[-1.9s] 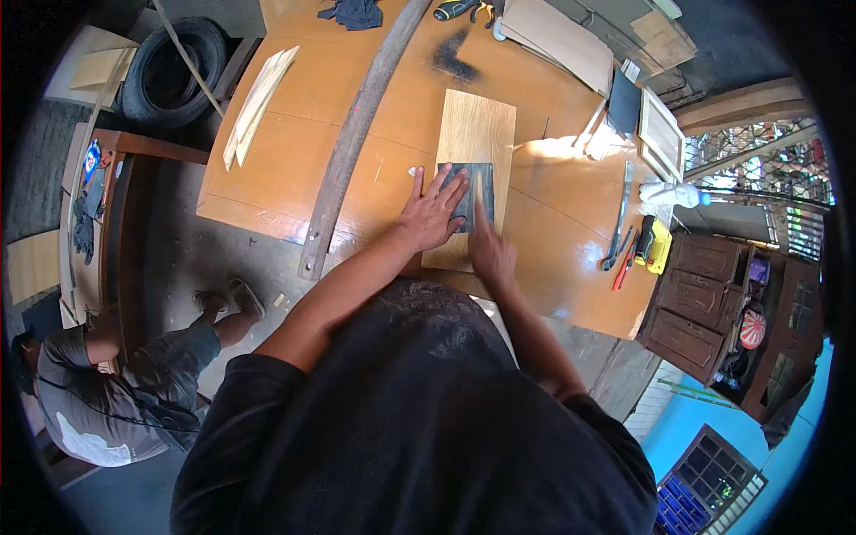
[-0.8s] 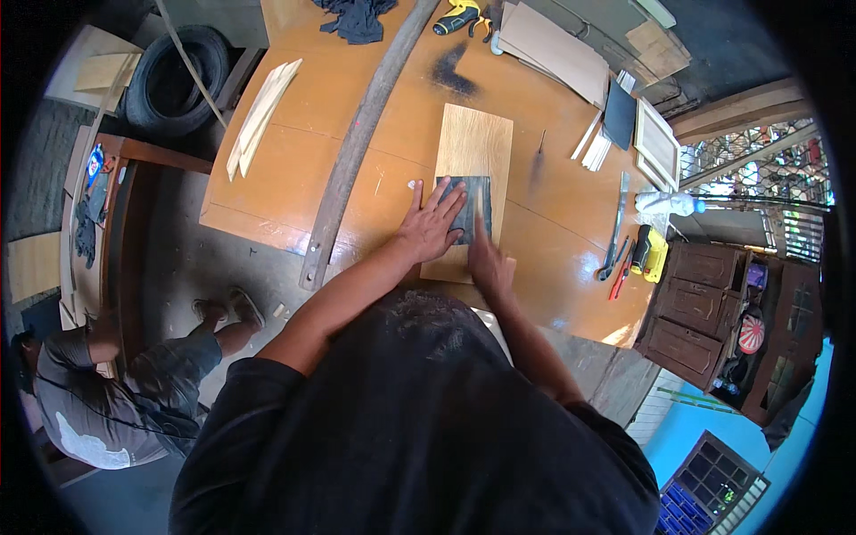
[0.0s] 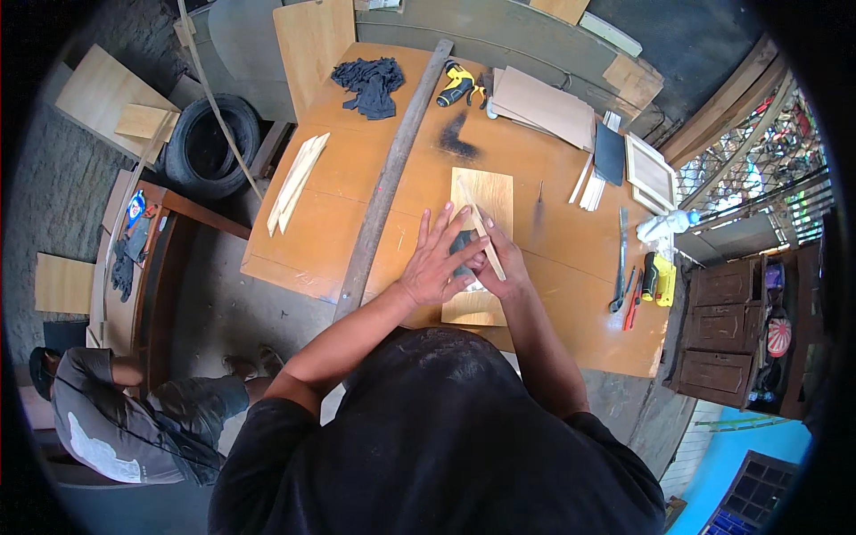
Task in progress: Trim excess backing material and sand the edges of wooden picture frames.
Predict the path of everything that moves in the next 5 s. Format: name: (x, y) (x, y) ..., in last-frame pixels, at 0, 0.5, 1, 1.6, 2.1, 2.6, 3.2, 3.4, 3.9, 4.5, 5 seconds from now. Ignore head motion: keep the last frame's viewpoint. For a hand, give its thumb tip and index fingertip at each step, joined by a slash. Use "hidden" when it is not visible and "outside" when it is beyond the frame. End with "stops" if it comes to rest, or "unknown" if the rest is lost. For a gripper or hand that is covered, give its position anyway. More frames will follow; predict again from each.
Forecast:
light wooden frame strip with mitered ends: (484, 238) (474, 259) (474, 264) (467, 263) (475, 263) (503, 265) (492, 257) (490, 229) (487, 214) (489, 217) (495, 208)
left hand: (475, 275)/(483, 235) (436, 205)/(441, 199) (463, 241)/(467, 226) (454, 229)/(454, 216) (473, 259)/(466, 216) (463, 257)/(457, 228) (474, 293)/(474, 256) (472, 290)/(474, 255) unknown
right hand: (489, 220)/(473, 207) (480, 257)/(466, 240) (480, 269)/(468, 264) (475, 264)/(461, 261) (487, 257)/(466, 265) (497, 280)/(501, 270) (491, 277)/(493, 249) (486, 258)/(489, 232) (482, 233)/(486, 209) (485, 241)/(488, 213) (490, 226)/(494, 201)

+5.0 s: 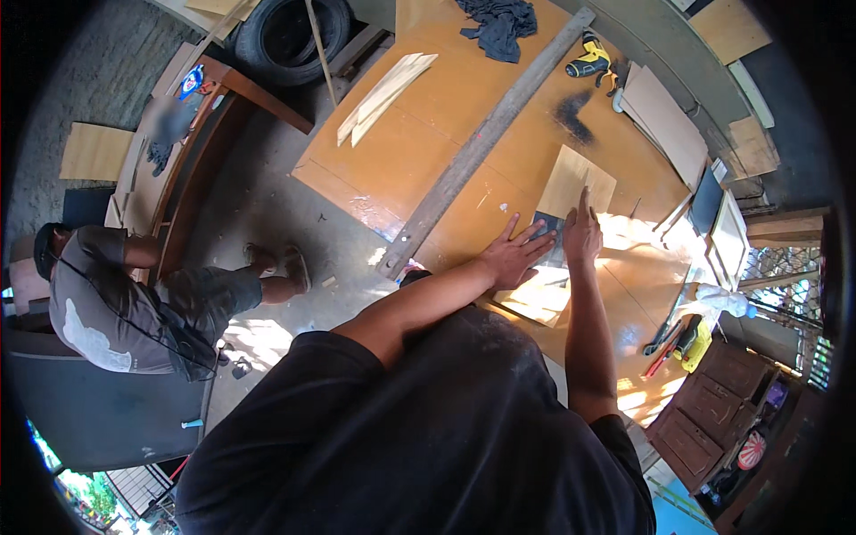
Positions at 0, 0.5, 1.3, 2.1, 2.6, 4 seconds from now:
light wooden frame strip with mitered ends: (583, 201) (585, 228) (564, 248) (546, 258) (538, 283) (545, 288)
right hand: (572, 215)/(585, 193) (572, 229)/(585, 209) (563, 260)/(569, 250) (535, 276)/(550, 248) (527, 299)/(543, 273) (553, 283)/(545, 272)

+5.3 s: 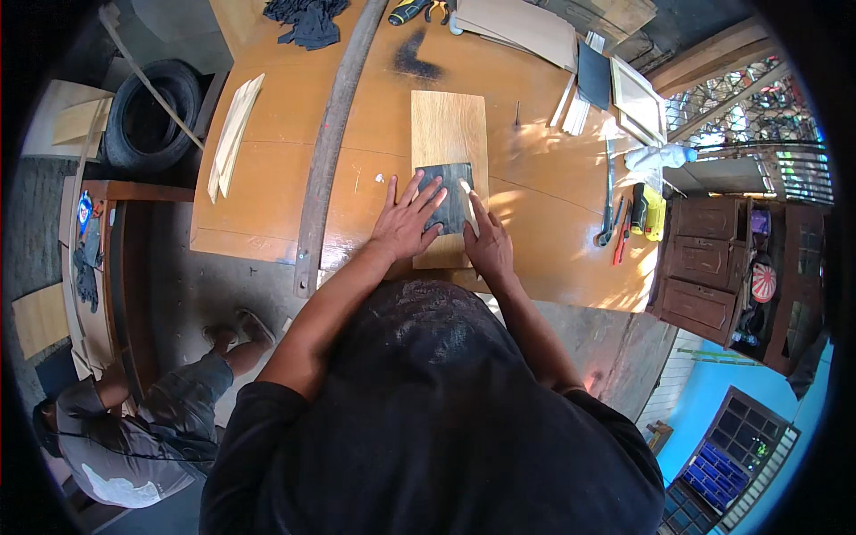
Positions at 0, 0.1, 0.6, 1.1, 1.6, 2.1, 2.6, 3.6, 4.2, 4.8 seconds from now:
light wooden frame strip with mitered ends: (472, 211) (470, 211) (472, 229) (475, 236) (471, 219) (468, 178) (466, 148) (477, 183) (474, 171) (465, 156)
right hand: (467, 225)/(475, 191) (467, 227)/(473, 194) (469, 242)/(473, 211) (471, 249)/(474, 217) (470, 235)/(473, 204) (463, 196)/(468, 166) (459, 166)/(462, 137) (470, 193)/(472, 163) (468, 181)/(472, 152) (460, 170)/(464, 140)

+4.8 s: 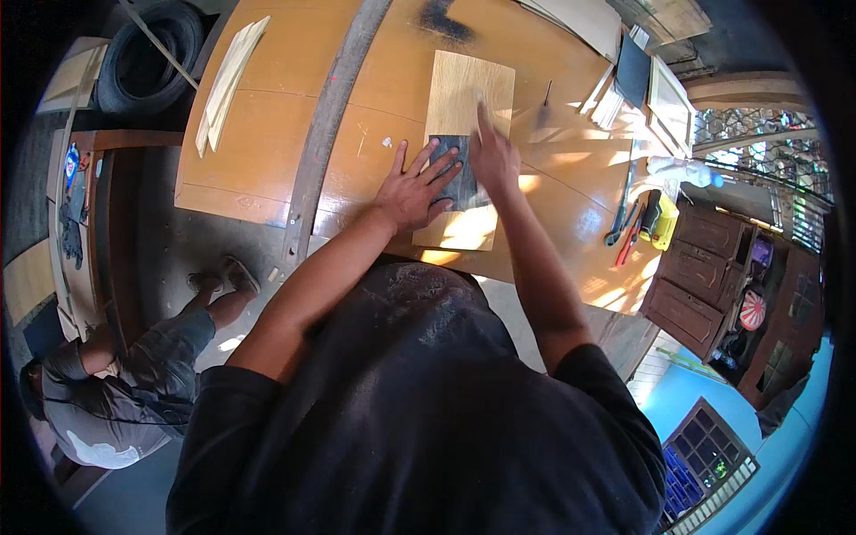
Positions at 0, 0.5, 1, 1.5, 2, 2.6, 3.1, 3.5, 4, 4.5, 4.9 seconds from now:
light wooden frame strip with mitered ends: (481, 127) (480, 175) (482, 210) (479, 213) (482, 188) (479, 196) (471, 150) (480, 109) (482, 143) (481, 194) (481, 186)
right hand: (474, 141)/(483, 110) (477, 187)/(483, 154) (475, 223)/(483, 191) (474, 225)/(481, 193) (475, 207)/(484, 171) (471, 206)/(478, 175) (467, 164)/(476, 134) (471, 127)/(480, 97) (475, 153)/(482, 122) (474, 207)/(482, 175) (476, 204)/(483, 171)

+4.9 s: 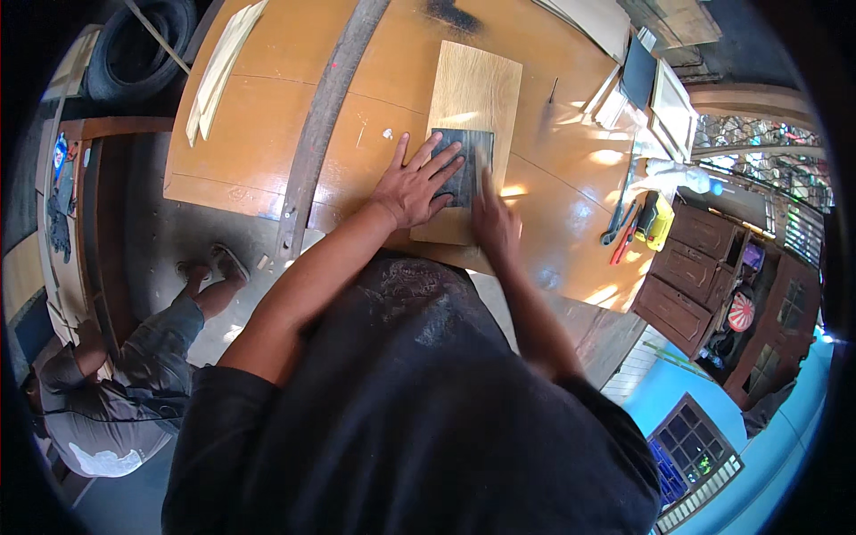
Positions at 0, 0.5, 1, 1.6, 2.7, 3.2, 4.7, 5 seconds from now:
light wooden frame strip with mitered ends: (483, 182) (480, 139) (487, 98) (483, 108) (486, 95) (488, 107) (518, 203) (521, 216)
right hand: (477, 200)/(486, 166) (473, 153)/(484, 122) (475, 111)/(485, 80) (474, 123)/(483, 93) (477, 108)/(486, 79) (477, 117)/(488, 85) (531, 181)/(506, 181) (540, 205)/(504, 177)

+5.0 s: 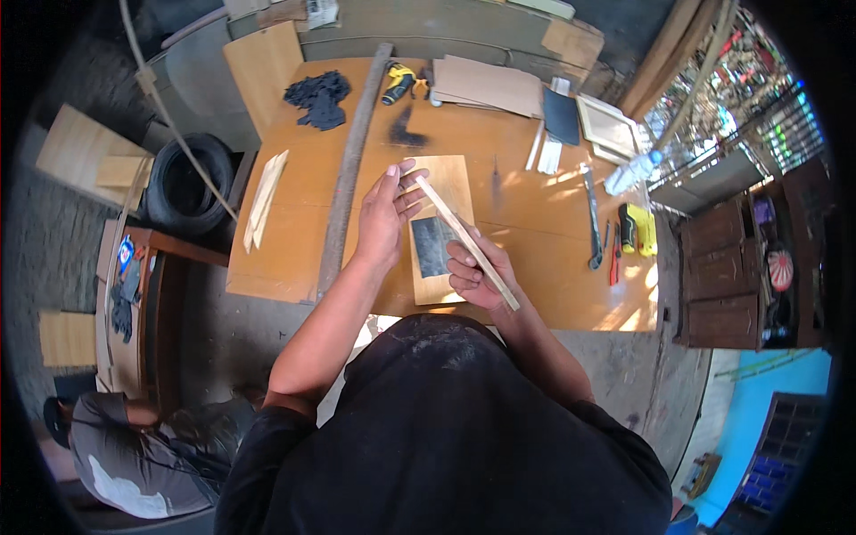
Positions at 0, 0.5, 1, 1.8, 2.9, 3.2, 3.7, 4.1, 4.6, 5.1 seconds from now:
light wooden frame strip with mitered ends: (468, 242) (499, 241) (503, 224) (455, 227) (470, 248) (485, 252) (466, 267) (462, 223) (460, 225) (464, 239)
left hand: (403, 173)/(413, 165) (462, 188)/(466, 181) (502, 260)/(506, 223) (449, 305)/(471, 277) (435, 243)/(444, 253) (442, 259)/(437, 233) (443, 272)/(448, 240) (443, 274)/(449, 241) unknown
right hand: (475, 228)/(444, 218) (515, 237)/(487, 225) (514, 222)/(493, 209) (469, 225)/(459, 235) (475, 251)/(469, 243) (476, 265)/(487, 248) (463, 287)/(471, 258) (461, 246)/(465, 221) (461, 250)/(463, 222) (465, 258)/(466, 230)

